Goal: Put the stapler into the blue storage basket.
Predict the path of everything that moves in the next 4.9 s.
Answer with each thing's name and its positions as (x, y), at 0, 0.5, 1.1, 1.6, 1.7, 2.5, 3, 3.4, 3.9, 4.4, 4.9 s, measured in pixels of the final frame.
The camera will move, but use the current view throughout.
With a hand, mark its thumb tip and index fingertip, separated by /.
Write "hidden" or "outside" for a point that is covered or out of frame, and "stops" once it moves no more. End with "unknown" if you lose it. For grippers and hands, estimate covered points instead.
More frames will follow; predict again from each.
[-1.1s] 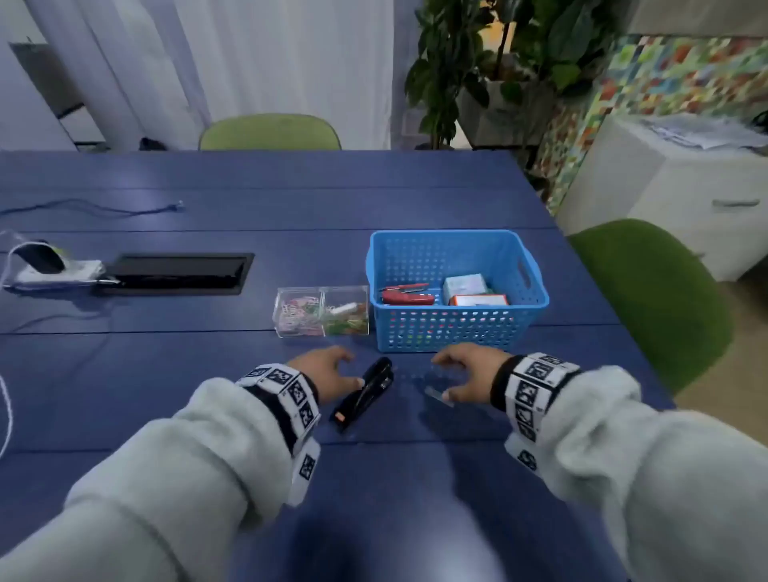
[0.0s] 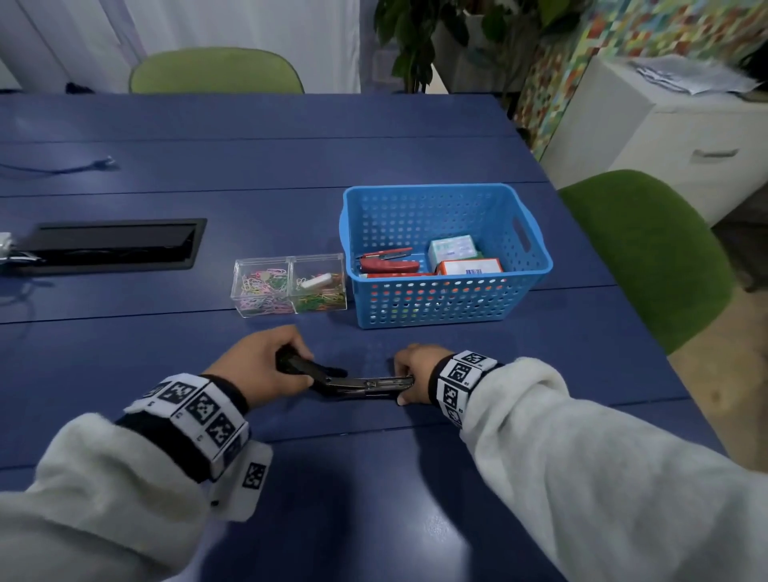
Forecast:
black stapler: (350, 382) (361, 388) (372, 391) (370, 392) (366, 391) (363, 393) (352, 388) (359, 379) (387, 366) (396, 372) (402, 362)
silver strip of staples: hidden hidden (427, 372) (402, 365) (389, 375) (385, 385) (391, 380) (392, 374) hidden hidden hidden
left hand: (308, 381)/(305, 364) (332, 402)/(364, 362) (334, 395)/(376, 372) (332, 397)/(374, 371) (332, 399)/(373, 371) (331, 399)/(372, 374) (297, 409)/(293, 383) (309, 383)/(310, 360) (388, 380)/(386, 346) (398, 390)/(393, 345) (381, 367)/(385, 353)
right hand: (397, 401)/(399, 378) (399, 402)/(397, 375) (434, 385)/(444, 372) (411, 373)/(407, 363) (400, 382)/(395, 374) (397, 387)/(395, 384) (405, 389)/(404, 377) (408, 380)/(407, 373) (391, 373)/(404, 363) (405, 361)/(408, 355) (422, 353)/(416, 350)

